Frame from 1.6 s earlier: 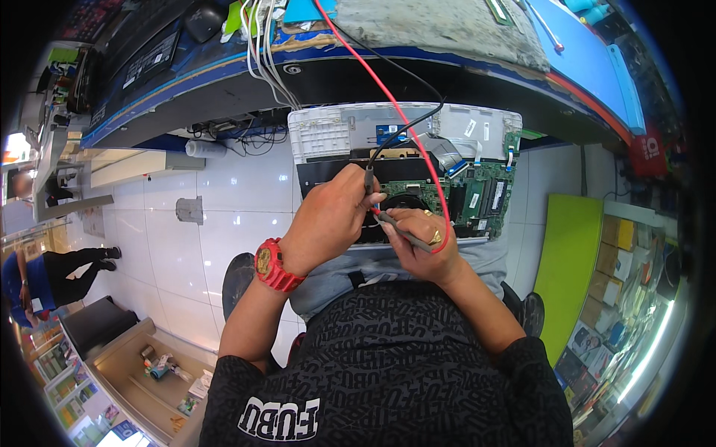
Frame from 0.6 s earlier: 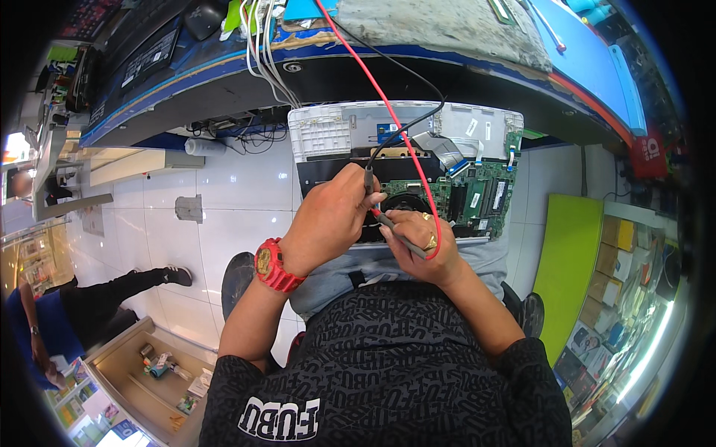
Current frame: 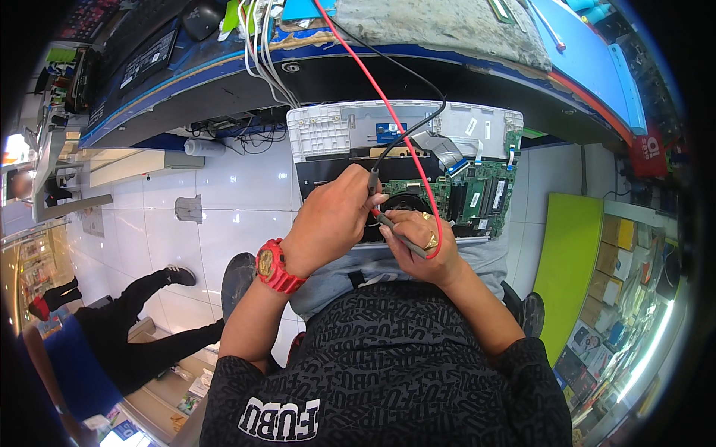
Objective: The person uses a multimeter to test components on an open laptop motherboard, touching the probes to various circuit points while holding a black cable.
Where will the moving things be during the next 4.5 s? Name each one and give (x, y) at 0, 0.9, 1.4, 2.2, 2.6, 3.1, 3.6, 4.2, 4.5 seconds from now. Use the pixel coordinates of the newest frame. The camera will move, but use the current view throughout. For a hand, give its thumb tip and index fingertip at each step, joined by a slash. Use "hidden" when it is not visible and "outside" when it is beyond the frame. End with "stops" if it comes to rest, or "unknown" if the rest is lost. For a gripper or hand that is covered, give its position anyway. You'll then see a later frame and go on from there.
grey multimeter probe with black lead: (373, 181) (380, 193) (380, 193) (379, 192) (381, 192) (382, 192) (355, 177) (307, 165) (338, 185)
grey multimeter probe with red lead: (401, 236) (400, 237) (400, 236) (399, 235) (399, 236) (401, 236) (421, 223) (426, 225) (370, 194)
left hand: (377, 198)/(372, 191) (380, 206)/(374, 196) (381, 205)/(375, 196) (380, 205)/(374, 196) (380, 206)/(375, 196) (380, 206)/(374, 197) (368, 194)/(363, 184) (288, 187)/(311, 167) (311, 203)/(334, 180)
right hand: (384, 231)/(397, 228) (384, 233)/(396, 228) (384, 232)/(395, 227) (384, 232)/(396, 229) (384, 232)/(396, 229) (385, 231)/(397, 229) (396, 229)/(409, 219) (442, 203)/(435, 201) (381, 186)/(376, 179)

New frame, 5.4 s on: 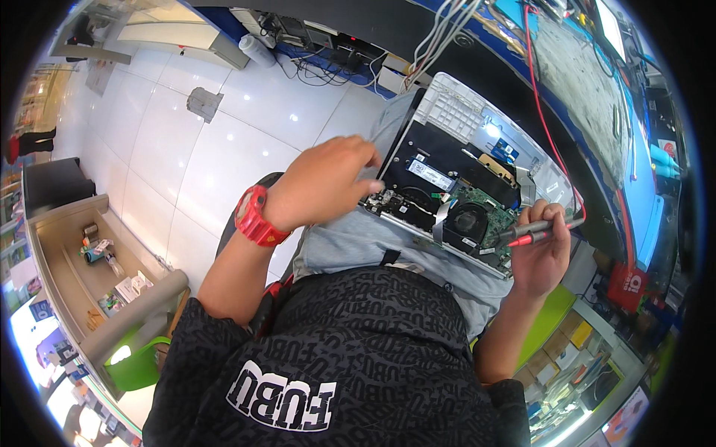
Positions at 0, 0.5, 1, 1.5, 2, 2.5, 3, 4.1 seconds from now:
grey multimeter probe with black lead: (537, 227) (535, 224) (539, 165) (539, 167) (491, 184) (478, 187) (478, 190) (496, 170)
grey multimeter probe with red lead: (539, 236) (544, 224) (548, 157) (546, 164) (519, 212) (521, 223) (527, 222) (549, 166)
short black cable with connector: hidden (350, 167) (354, 163) (359, 157) (400, 148) (389, 160) (391, 169) (414, 200)
left hand: (373, 186)/(373, 165) (354, 212)/(355, 200) (351, 205)/(349, 196) (356, 149)/(356, 154) (382, 132)/(410, 144) (378, 136)/(391, 160) (385, 142)/(393, 170) (409, 172)/(417, 193)
right hand: (561, 217)/(548, 216) (556, 192)/(540, 201) (536, 141)/(532, 153) (543, 142)/(533, 147) (546, 183)/(524, 180) (540, 197)/(512, 185) (538, 200)/(511, 188) (529, 138)/(513, 150)

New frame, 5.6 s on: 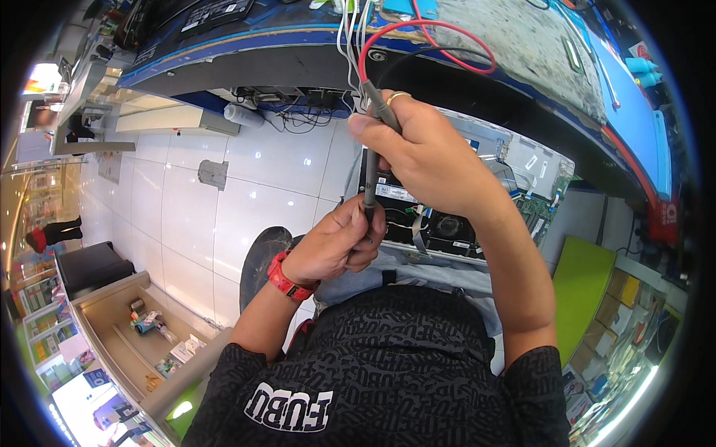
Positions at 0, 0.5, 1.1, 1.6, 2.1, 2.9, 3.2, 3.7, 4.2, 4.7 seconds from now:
grey multimeter probe with black lead: (371, 173) (366, 160) (326, 144) (326, 140) (326, 138) (329, 145) stops
grey multimeter probe with red lead: (385, 114) (407, 120) (457, 219) (425, 249) (422, 252) (418, 252) (418, 254) (411, 256) (417, 247) (416, 250)
left hand: (354, 205)/(378, 230) (353, 204)/(370, 226) (318, 188)/(346, 209) (327, 187)/(351, 207) (327, 189)/(352, 207) (333, 191)/(353, 208) stops
right hand: (352, 121)/(373, 137) (377, 122)/(389, 144) (439, 221)/(442, 211) (395, 251)/(410, 237) (388, 253)/(403, 241) (389, 250)/(401, 241) (388, 251)/(399, 243) (383, 251)/(398, 242) (387, 243)/(401, 235) (388, 244)/(399, 236)

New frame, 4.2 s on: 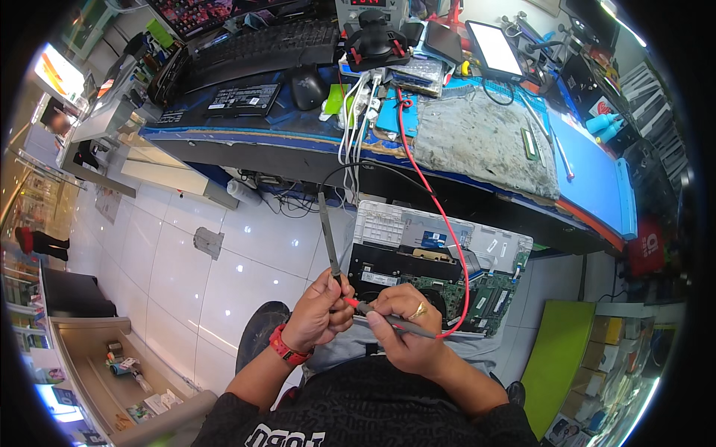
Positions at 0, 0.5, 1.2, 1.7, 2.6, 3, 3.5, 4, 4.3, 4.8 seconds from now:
grey multimeter probe with black lead: (329, 238) (330, 239) (333, 240) (315, 235) (320, 250) (329, 243) (336, 246) (327, 234) (311, 230) (328, 224)
grey multimeter probe with red lead: (393, 320) (391, 322) (397, 308) (462, 280) (359, 300) (358, 298) (360, 301) (362, 291) (348, 279) (357, 275)
left hand: (331, 278)/(344, 290) (332, 279)/(345, 291) (334, 280)/(345, 292) (318, 272)/(331, 285) (338, 298)/(355, 301) (341, 289)/(352, 297) (344, 294)/(358, 296) (337, 283)/(352, 294) (328, 276)/(343, 285) (333, 269)/(349, 279)
right hand: (369, 317)/(380, 310) (370, 318)/(379, 311) (385, 313)/(393, 306) (483, 269)/(478, 263) (378, 292)/(369, 305) (372, 294)/(363, 309) (370, 298)/(368, 332) (417, 270)/(423, 259) (477, 219)/(478, 210) (545, 140)/(546, 133)

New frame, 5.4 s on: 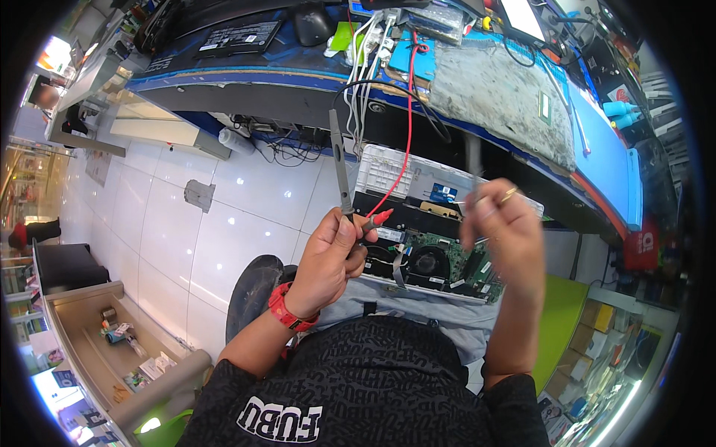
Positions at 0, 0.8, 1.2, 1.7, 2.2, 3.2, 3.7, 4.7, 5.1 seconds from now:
grey multimeter probe with black lead: (340, 168) (353, 174) (356, 175) (352, 175) (341, 170) (382, 184) (376, 192) (354, 195) (326, 182)
grey multimeter probe with red lead: (369, 225) (379, 231) (379, 233) (378, 232) (369, 228) (391, 227) (390, 235) (376, 234) (459, 236)
slim metal utility knife: (473, 184) (415, 232) (415, 233) (432, 226) (531, 116) stops
left hand: (343, 218)/(357, 229) (353, 224)/(365, 235) (354, 227)/(363, 238) (350, 225)/(362, 236) (336, 218)/(354, 235) (356, 242)/(375, 255) (346, 229)/(371, 248) (347, 252)/(363, 257) (320, 236)/(342, 250)
right hand: (482, 197)/(469, 200) (424, 236)/(410, 241) (423, 237)/(410, 245) (440, 228)/(428, 225) (485, 146)/(490, 134) (361, 225)/(363, 235) (358, 232)/(365, 245) (353, 237)/(354, 237) (474, 241)/(466, 211)

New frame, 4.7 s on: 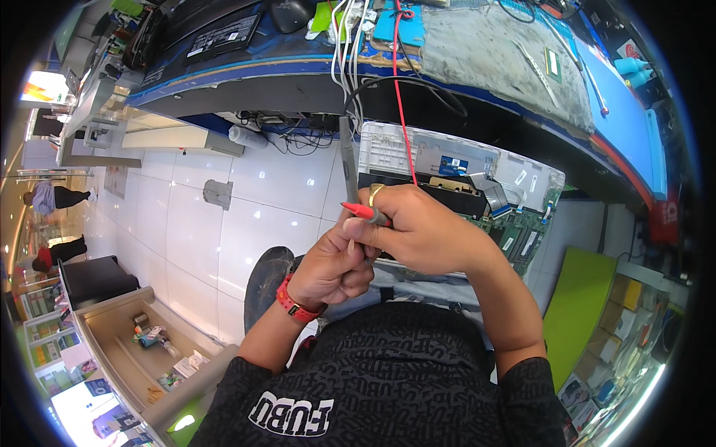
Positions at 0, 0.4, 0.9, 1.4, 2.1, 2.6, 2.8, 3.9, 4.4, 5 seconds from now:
grey multimeter probe with black lead: (350, 179) (319, 168) (316, 168) (320, 167) (317, 166) (314, 167) (314, 166) (316, 168) (318, 170) (310, 171)
grey multimeter probe with red lead: (377, 218) (465, 214) (560, 217) (492, 232) (422, 251) (420, 248) (421, 248) (407, 260) (405, 252) (415, 247)
left hand: (350, 240)/(367, 244) (318, 225)/(342, 238) (307, 210)/(333, 230) (312, 207)/(336, 220) (319, 212)/(343, 220) (319, 214)/(344, 220) (319, 215)/(345, 219) (325, 219)/(347, 223) (327, 218)/(348, 221) (333, 228)/(352, 219)
right hand: (351, 223)/(355, 223) (483, 219)/(470, 185) (577, 206)/(574, 165) (478, 232)/(475, 221) (374, 251)/(379, 235) (369, 246)/(373, 233) (369, 247)/(375, 234) (360, 251)/(368, 241) (361, 247)/(374, 236) (367, 246)/(375, 237)

